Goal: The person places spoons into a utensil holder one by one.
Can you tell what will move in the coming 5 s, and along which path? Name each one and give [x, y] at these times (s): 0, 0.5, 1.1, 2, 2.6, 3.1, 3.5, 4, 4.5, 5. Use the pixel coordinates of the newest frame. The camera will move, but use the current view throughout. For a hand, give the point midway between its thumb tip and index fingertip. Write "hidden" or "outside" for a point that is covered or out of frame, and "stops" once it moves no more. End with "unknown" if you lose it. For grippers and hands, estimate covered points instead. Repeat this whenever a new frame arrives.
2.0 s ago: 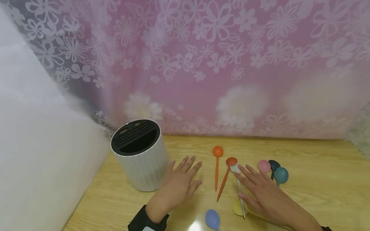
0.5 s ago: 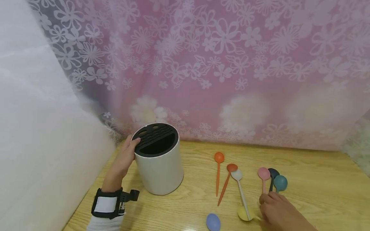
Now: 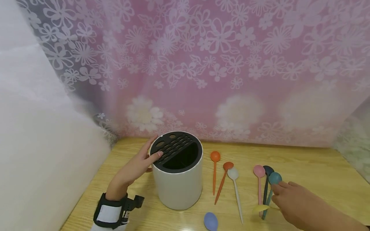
white utensil holder with black top: [177, 170] [197, 176] [211, 183] [218, 189] stops
yellow spoon: [274, 209] [277, 173] [227, 135] [232, 160] [229, 163] stops
pink spoon: [260, 189] [260, 189] [260, 189] [260, 189] [260, 189] [260, 189] [259, 186] [263, 185] [270, 166] [272, 146]
left hand: [163, 143] [181, 151] [190, 159] [197, 164] [197, 163] [198, 163] stops
right hand: [281, 211] [278, 178] [229, 138] [234, 164] [244, 165] [265, 182] [262, 183] [262, 180] [269, 163] [268, 141]

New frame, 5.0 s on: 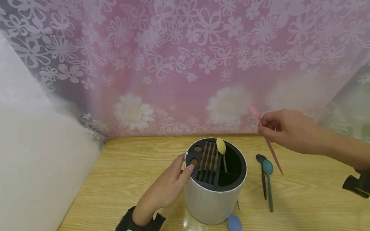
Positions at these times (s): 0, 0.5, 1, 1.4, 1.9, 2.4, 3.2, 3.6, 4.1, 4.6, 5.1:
pink spoon: [266, 138] [237, 124] [228, 142] [224, 147] stops
teal spoon: [269, 185] [269, 185] [269, 185] [269, 185] [269, 185] [269, 185] [278, 182] [286, 175] [285, 159] [263, 137] [233, 126]
right hand: [260, 132] [238, 124] [229, 143] [233, 151] [251, 153] [280, 182] [277, 178] [281, 171] [276, 152] [261, 138] [232, 129]

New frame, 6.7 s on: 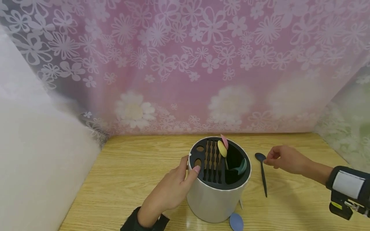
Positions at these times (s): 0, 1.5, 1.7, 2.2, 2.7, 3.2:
black spoon: [263, 174] [263, 166] [266, 160] [271, 140] [243, 120] [237, 137]
right hand: [268, 162] [260, 161] [259, 155] [265, 138] [240, 122] [236, 142]

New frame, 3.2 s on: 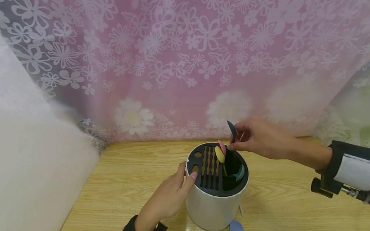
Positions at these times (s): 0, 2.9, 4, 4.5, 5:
white spoon: [241, 211] hidden [273, 166] [270, 146] [255, 131]

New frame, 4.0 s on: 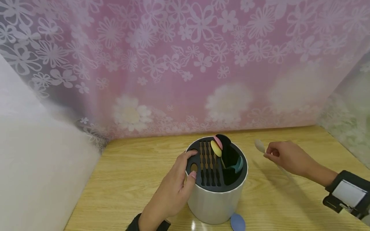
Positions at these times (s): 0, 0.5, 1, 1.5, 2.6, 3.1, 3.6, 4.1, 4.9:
white utensil holder with black top: [216, 180] [214, 182] [214, 182] [214, 182] [212, 182] [213, 180] [202, 186] [200, 186] [200, 187]
white spoon: [275, 162] [270, 142] [249, 128] [219, 134] [223, 179] [205, 188] stops
dark orange spoon: hidden hidden hidden hidden hidden hidden [235, 186] [230, 173] [265, 179]
left hand: [199, 161] [198, 162] [198, 162] [198, 161] [198, 161] [196, 163] [181, 167] [178, 167] [185, 153]
right hand: [267, 158] [264, 141] [251, 128] [223, 132] [227, 170] [240, 147] [232, 174] [232, 164] [258, 170]

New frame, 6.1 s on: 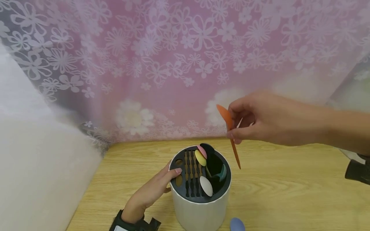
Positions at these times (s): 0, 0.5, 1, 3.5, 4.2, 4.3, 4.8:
dark orange spoon: [231, 135] [210, 154] [214, 168] [210, 185] stops
bright orange spoon: hidden hidden hidden [237, 178] [252, 175] [252, 175] [254, 156]
right hand: [231, 136] [209, 158] [215, 175] [229, 166] [242, 168] [242, 167] [250, 160]

